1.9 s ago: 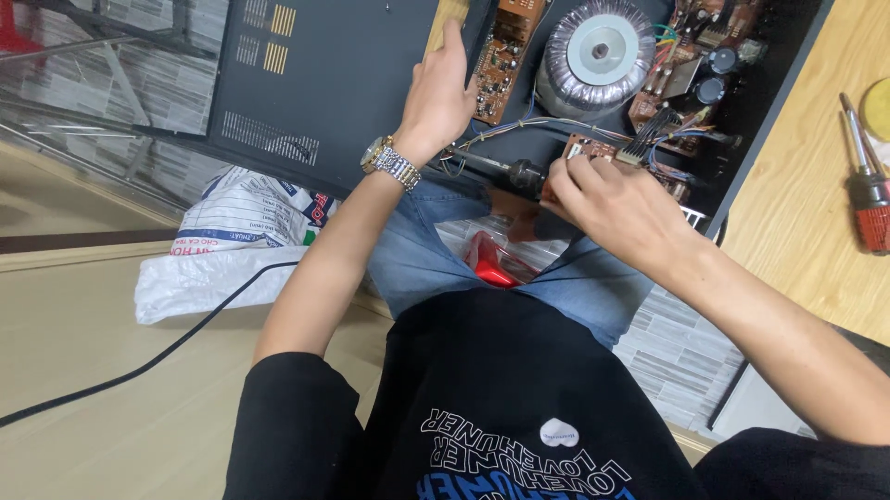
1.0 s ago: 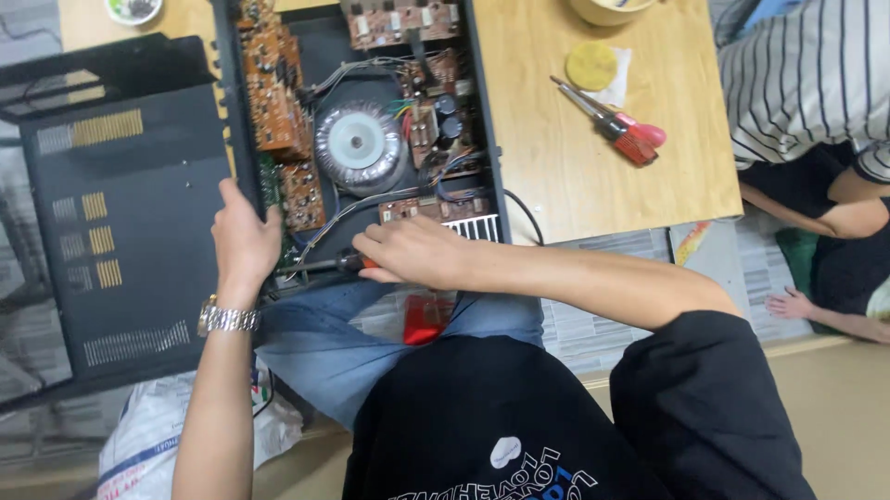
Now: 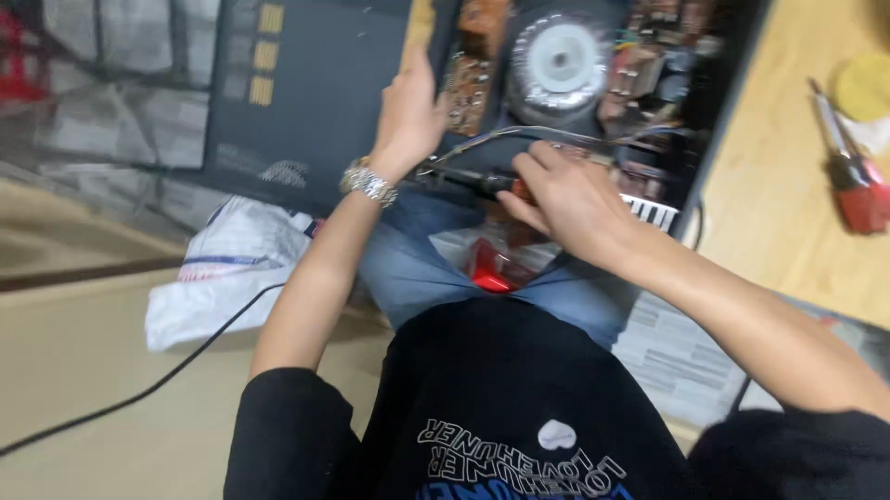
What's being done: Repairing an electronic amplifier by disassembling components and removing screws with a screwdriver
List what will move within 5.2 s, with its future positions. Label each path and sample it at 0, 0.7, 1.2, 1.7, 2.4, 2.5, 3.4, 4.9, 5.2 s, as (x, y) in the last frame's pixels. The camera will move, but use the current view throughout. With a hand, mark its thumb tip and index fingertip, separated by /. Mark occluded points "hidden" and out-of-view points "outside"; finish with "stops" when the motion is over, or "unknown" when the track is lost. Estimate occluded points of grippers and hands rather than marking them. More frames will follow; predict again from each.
right hand: (509, 193)/(526, 175) (509, 191)/(530, 180) (525, 206)/(518, 171) (513, 194)/(517, 167) (506, 191)/(520, 179) (501, 209)/(513, 170) (540, 199)/(547, 160) (529, 189)/(557, 206) (543, 203)/(545, 166)

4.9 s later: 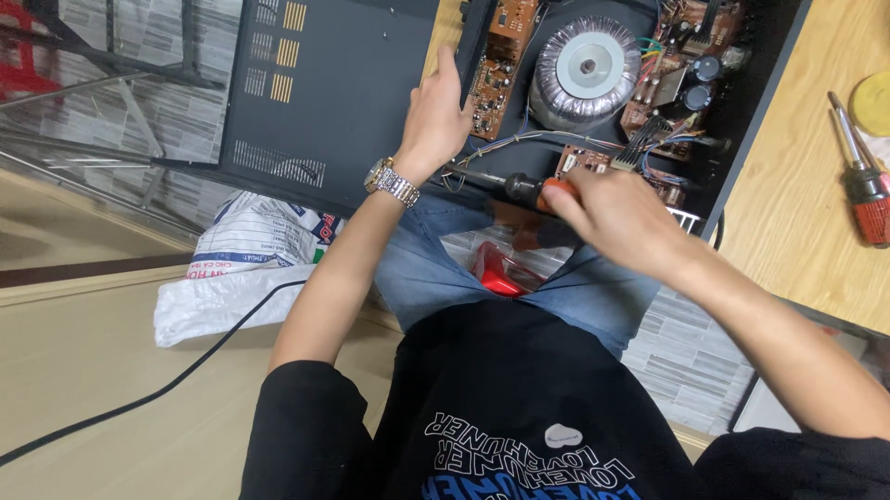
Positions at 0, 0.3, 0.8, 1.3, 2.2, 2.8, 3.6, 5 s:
orange and black screwdriver: (526, 190) (529, 185) (527, 190) (532, 192) (647, 256) (550, 245) (566, 304) (565, 298)
pair of red and pink screwdrivers: (864, 183) (864, 183) (864, 183) (864, 183) (864, 183) (847, 235) outside hidden
left hand: (464, 100)/(456, 56) (463, 103)/(453, 58) (462, 102)/(455, 63) (467, 102)/(457, 55) (620, 248)/(640, 213) (537, 259)/(559, 227) (553, 319)/(579, 287) (559, 309)/(562, 287)
right hand: (550, 189)/(576, 208) (563, 204)/(567, 167) (543, 223)/(566, 166) (549, 214)/(578, 189) (697, 307)/(734, 252) (854, 264)/outside outside unknown

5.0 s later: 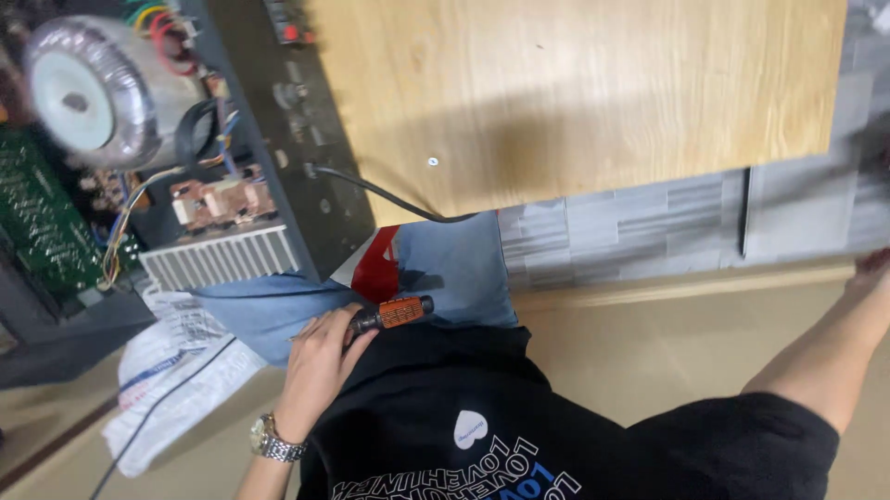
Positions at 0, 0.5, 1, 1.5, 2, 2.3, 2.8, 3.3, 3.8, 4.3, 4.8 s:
orange and black screwdriver: (371, 318) (338, 341) (349, 382) (255, 423) (417, 297) (411, 317) (373, 343) (325, 343) (276, 359) (272, 361) (265, 363)
small metal screw: outside outside outside outside hidden hidden hidden hidden (47, 405) (47, 402) (65, 395)
left hand: (371, 333)/(360, 311) (334, 355)/(326, 334) (343, 394)/(320, 373) (208, 450)/(190, 431) (12, 215)/(11, 226) (53, 189)/(52, 196) (28, 210)/(22, 206) outside (52, 386)/(49, 389) (54, 389)/(61, 382) (70, 387)/(80, 376)

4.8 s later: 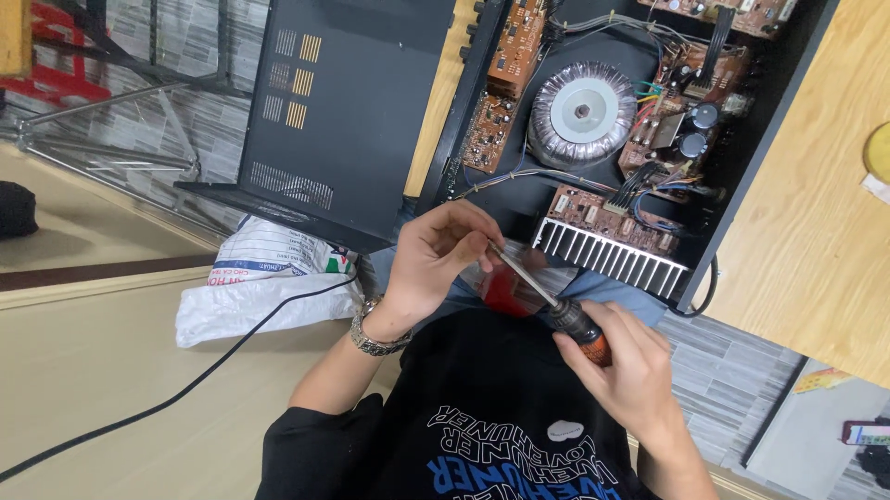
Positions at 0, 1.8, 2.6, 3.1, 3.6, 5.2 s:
orange and black screwdriver: (573, 319) hidden hidden hidden hidden (567, 102)
left hand: (487, 238)/(490, 235) (439, 88)/(420, 57) (427, 98)/(418, 50) (444, 63)/(439, 46) (443, 60)/(437, 47) (474, 98)/(463, 44)
right hand: (560, 334)/(579, 307) (573, 139)/(582, 138) unknown

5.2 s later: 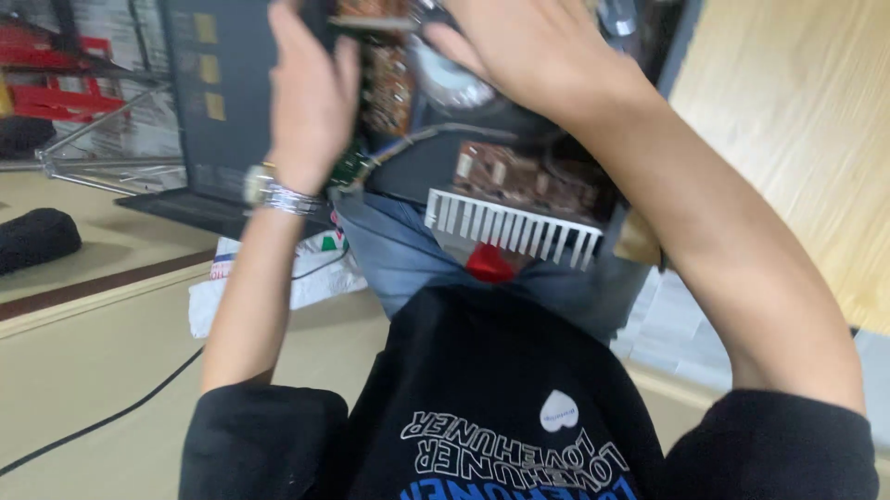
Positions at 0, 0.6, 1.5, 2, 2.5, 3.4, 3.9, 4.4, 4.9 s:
orange and black screwdriver: (424, 22) (452, 64) (467, 66) (464, 49) (470, 55) (442, 63) stops
left hand: (345, 49)/outside (377, 65)/(372, 49) (360, 48)/(367, 58) (364, 44)/(369, 51) (361, 49)/(365, 41) (336, 54)/(305, 6) (338, 63)/(310, 15) stops
right hand: (442, 34)/(462, 13) (459, 75)/(472, 54) (523, 99)/(526, 35) (527, 77)/(530, 18) (532, 87)/(540, 32) (490, 90)/(519, 54) (490, 75)/(498, 41) (487, 76)/(490, 50) (489, 79)/(496, 50)

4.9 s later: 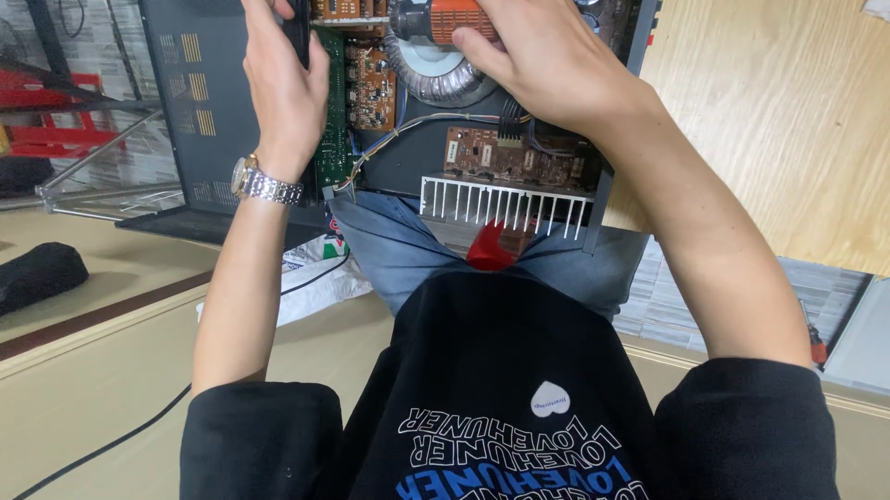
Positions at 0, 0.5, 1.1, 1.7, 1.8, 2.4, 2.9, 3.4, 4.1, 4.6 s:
left hand: (313, 38)/outside (314, 35)/outside (315, 33)/(293, 3) (317, 34)/(297, 9) (315, 32)/(295, 10) (314, 32)/outside (313, 44)/(293, 23) (315, 42)/(291, 24) (330, 38)/(328, 13) (339, 39)/(324, 16)
right hand: (463, 36)/(469, 5) (469, 33)/(481, 11) (471, 34)/(483, 12) (471, 34)/(484, 11) (471, 34)/(483, 10) (478, 31)/(492, 17) (456, 26)/outside (437, 34)/(438, 2) (430, 17)/(462, 20) (438, 37)/(483, 18)

